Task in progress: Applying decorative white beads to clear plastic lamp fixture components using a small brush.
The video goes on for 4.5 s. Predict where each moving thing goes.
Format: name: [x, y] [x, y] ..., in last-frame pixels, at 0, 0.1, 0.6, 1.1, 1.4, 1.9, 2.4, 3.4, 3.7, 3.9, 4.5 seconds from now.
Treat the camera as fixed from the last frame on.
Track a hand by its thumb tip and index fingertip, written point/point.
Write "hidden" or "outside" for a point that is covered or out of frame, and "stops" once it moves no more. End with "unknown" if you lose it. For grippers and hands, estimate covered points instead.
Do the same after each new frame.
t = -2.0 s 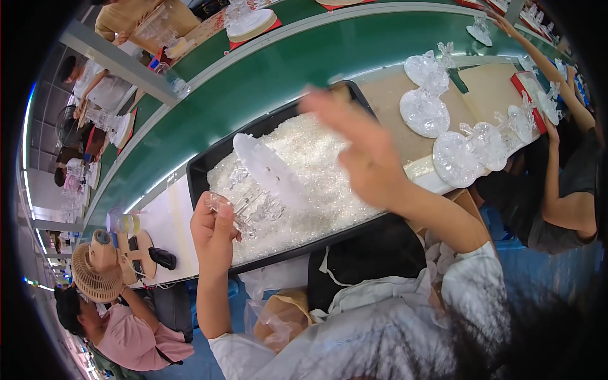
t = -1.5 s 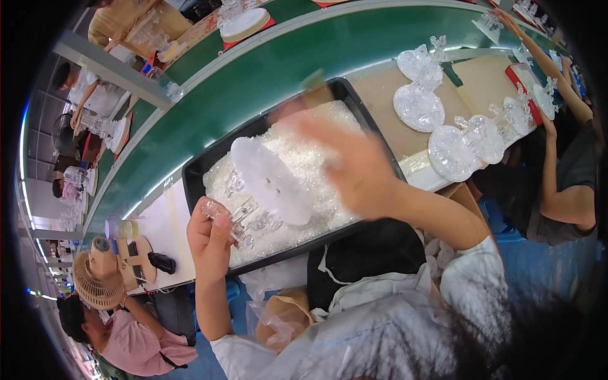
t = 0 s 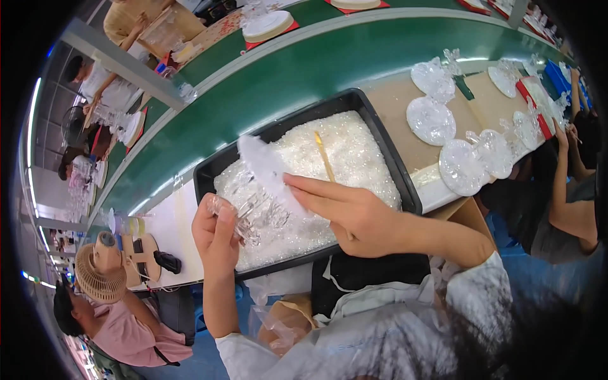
clear plastic cross ornament with round white base: [264, 185] [268, 186] [276, 184] [266, 180] [274, 158] [288, 159] [284, 161] [266, 182] [266, 178] [270, 180] [271, 179]
small wooden-handled brush: [328, 167] [324, 161] [306, 129] [340, 99] [346, 121] [355, 156] [351, 176] [342, 221] [340, 221] [340, 224] [337, 231]
left hand: [220, 211]/[224, 216] [221, 211]/[226, 217] [227, 208]/[231, 215] [224, 212]/[225, 217] [242, 217]/[242, 208] [228, 204]/[217, 173] [239, 169]/[221, 143] [243, 184]/[228, 166] [250, 188]/[228, 166] [256, 192]/[232, 171] [255, 189]/[231, 170]
right hand: [345, 193]/[310, 173] [356, 177]/[316, 155] [326, 179]/[276, 167] [339, 191]/[286, 172] [337, 160]/[307, 118] [331, 172]/[298, 140] [334, 166]/[306, 140] [350, 226]/[345, 225] [348, 230]/[336, 223] [349, 234]/[341, 224] [344, 241]/[336, 231]

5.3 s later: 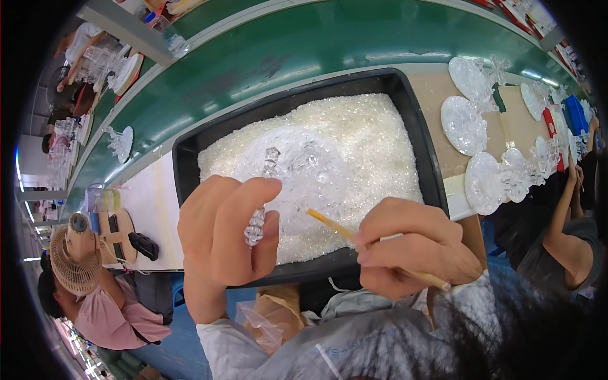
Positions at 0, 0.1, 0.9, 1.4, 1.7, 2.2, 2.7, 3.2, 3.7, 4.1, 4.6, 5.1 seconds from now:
clear plastic cross ornament with round white base: [295, 176] [297, 174] [306, 194] [307, 197] [307, 199] [302, 220] [297, 227] [291, 225] [296, 218] [298, 216] [302, 214] [299, 220]
small wooden-handled brush: [374, 247] [384, 239] [350, 248] [370, 245] [367, 248] [366, 241] [368, 235] [377, 234] [386, 235] [403, 222] [395, 239] [386, 245]
left hand: [259, 204]/[269, 183] [261, 207]/[269, 182] [259, 213]/[257, 189] [267, 221]/[264, 196] [261, 223]/[260, 198] [261, 212]/[262, 184] [256, 210]/[258, 181] [251, 214]/[252, 183] [255, 219]/[253, 189] [250, 221]/[254, 191] [256, 226]/[261, 194] [262, 231]/[267, 200]
right hand: [363, 254]/[366, 253] [370, 248]/[377, 245] [348, 269]/[356, 262] [365, 254]/[368, 248] [362, 258]/[364, 257] [363, 258]/[371, 255] [369, 248]/[371, 250] [380, 250]/[382, 251] [378, 251]/[383, 250] [400, 228]/[399, 232] [383, 248]/[386, 249] [380, 247]/[379, 253]

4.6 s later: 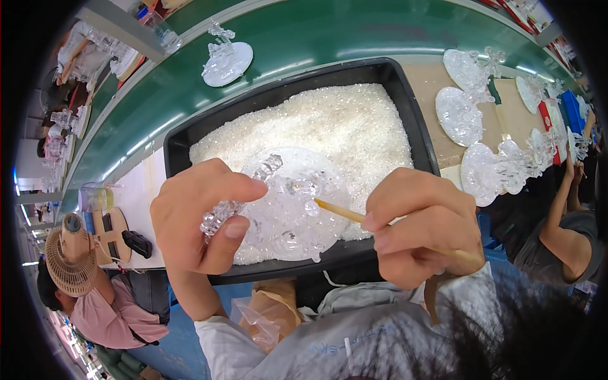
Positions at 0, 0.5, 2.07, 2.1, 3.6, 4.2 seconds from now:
clear plastic cross ornament with round white base: [293, 204] [291, 210] [287, 202] [286, 203] [270, 186] [240, 165]
clear plastic cross ornament with round white base: [227, 63] [227, 63] [227, 63] [227, 63] [227, 63] [409, 11]
small wooden-handled brush: [389, 228] [380, 234] [384, 255] [384, 254] [442, 69] hidden
left hand: [246, 218]/[251, 185] [253, 223]/[256, 190] [251, 222]/[248, 189] [252, 222]/[249, 189] [216, 201]/[214, 179] [213, 164]/[213, 144]
right hand: [378, 238]/[381, 238] [374, 237]/[374, 242] [367, 284]/[378, 274] [368, 283]/[379, 274] [485, 35]/[470, 34] outside

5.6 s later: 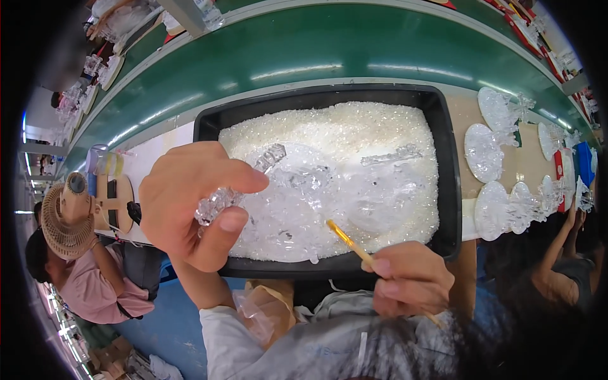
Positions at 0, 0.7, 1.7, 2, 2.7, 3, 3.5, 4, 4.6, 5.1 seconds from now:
clear plastic cross ornament with round white base: [287, 202] [303, 198] [315, 216] [316, 232] [306, 232] [293, 230] [286, 225] [285, 223] [282, 125] [276, 58]
small wooden-handled brush: [378, 269] [368, 270] [394, 265] [413, 258] [410, 266] [407, 269] [406, 272] [401, 278] [444, 267] [489, 267]
left hand: [248, 210]/[245, 175] [256, 226]/[254, 188] [248, 233]/[248, 186] [242, 246]/[252, 204] [226, 248]/[238, 212] [197, 224]/[208, 189] [187, 219]/[200, 180] [191, 209]/[201, 173] [198, 65]/[211, 58] [241, 39]/[223, 29]
right hand: [367, 290]/[383, 282] [357, 286]/[371, 279] [396, 292]/[418, 286] [404, 269]/[422, 260] [393, 272]/[408, 268] [396, 274]/[410, 268] [388, 281]/[409, 274] [378, 291]/[399, 278] [446, 282]/[454, 272] [489, 266]/[489, 263]

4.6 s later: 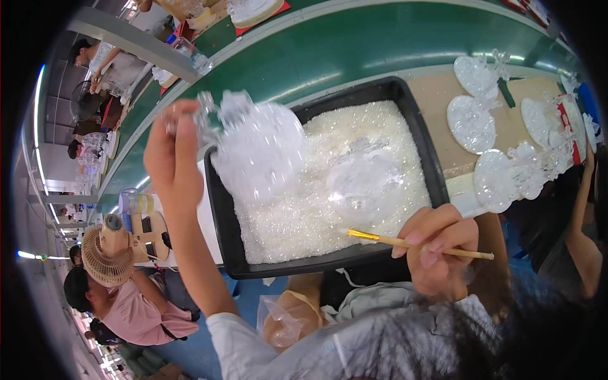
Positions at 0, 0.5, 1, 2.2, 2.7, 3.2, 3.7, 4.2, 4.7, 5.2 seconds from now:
clear plastic cross ornament with round white base: [258, 150] [260, 87] [274, 100] stops
clear plastic cross ornament with round white base: [366, 182] [366, 182] [354, 197] [273, 203] [271, 207] [264, 218] [277, 212] [276, 217] [261, 222] [274, 207]
small wooden-handled brush: [418, 245] [481, 240] [466, 218] hidden [350, 220] [335, 230] [345, 232] [337, 248] [362, 156] [338, 149]
left hand: [185, 122]/[194, 113] [226, 79]/[208, 73] [347, 158]/[353, 141] [243, 186]/[238, 163] [248, 189]/[245, 165] [237, 224]/[244, 201] [246, 226]/[243, 225] [256, 226]/[247, 229] [263, 228]/[241, 202] [254, 203]/[252, 181]
right hand: [423, 260]/[430, 249] [481, 239]/[480, 236] [464, 216]/[463, 213] [345, 229]/[331, 222] [342, 226]/[333, 229] [337, 231]/[327, 237] [350, 230]/[334, 234] [340, 247]/[323, 255] [364, 158]/[351, 155] [334, 148]/[325, 147]

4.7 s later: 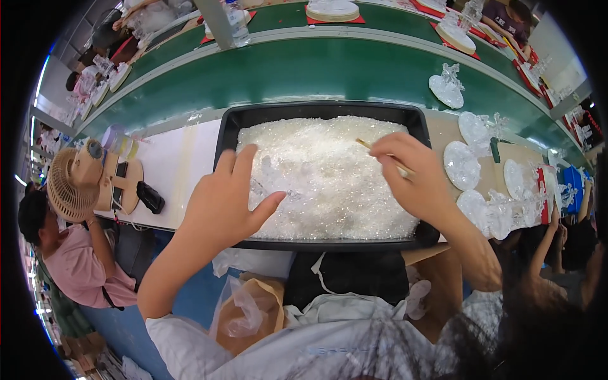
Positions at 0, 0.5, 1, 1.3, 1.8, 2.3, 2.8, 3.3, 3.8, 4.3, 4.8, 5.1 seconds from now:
clear plastic cross ornament with round white base: [277, 187] [287, 181] [292, 177] [288, 174] [296, 164] [294, 173] [303, 153] [311, 140] [310, 141] [310, 137] [301, 126] [306, 119]
small wooden-handled brush: [386, 157] [362, 147] [341, 154] [345, 158] [343, 130] [343, 128] hidden hidden hidden hidden hidden hidden
left hand: [277, 195]/[265, 160] [269, 171]/[275, 149] [270, 168]/[278, 148] [272, 168]/[273, 140] [267, 154]/[280, 128] [275, 161]/[281, 141] [283, 197]/[291, 179] [284, 202]/[298, 180] [280, 195]/[297, 177] [258, 175]/[266, 164] [242, 156]/[246, 139] [237, 148]/[234, 132]
right hand: [387, 159]/[378, 153] [359, 145]/[351, 142] [339, 152]/[327, 150] [341, 159]/[329, 156] [339, 128]/[329, 125] [342, 126]/[331, 129] [359, 136]/[331, 128] [355, 153]/[316, 129] [356, 165]/[321, 132] [372, 161]/[337, 105] [378, 162]/[351, 97] [375, 169]/[363, 89]

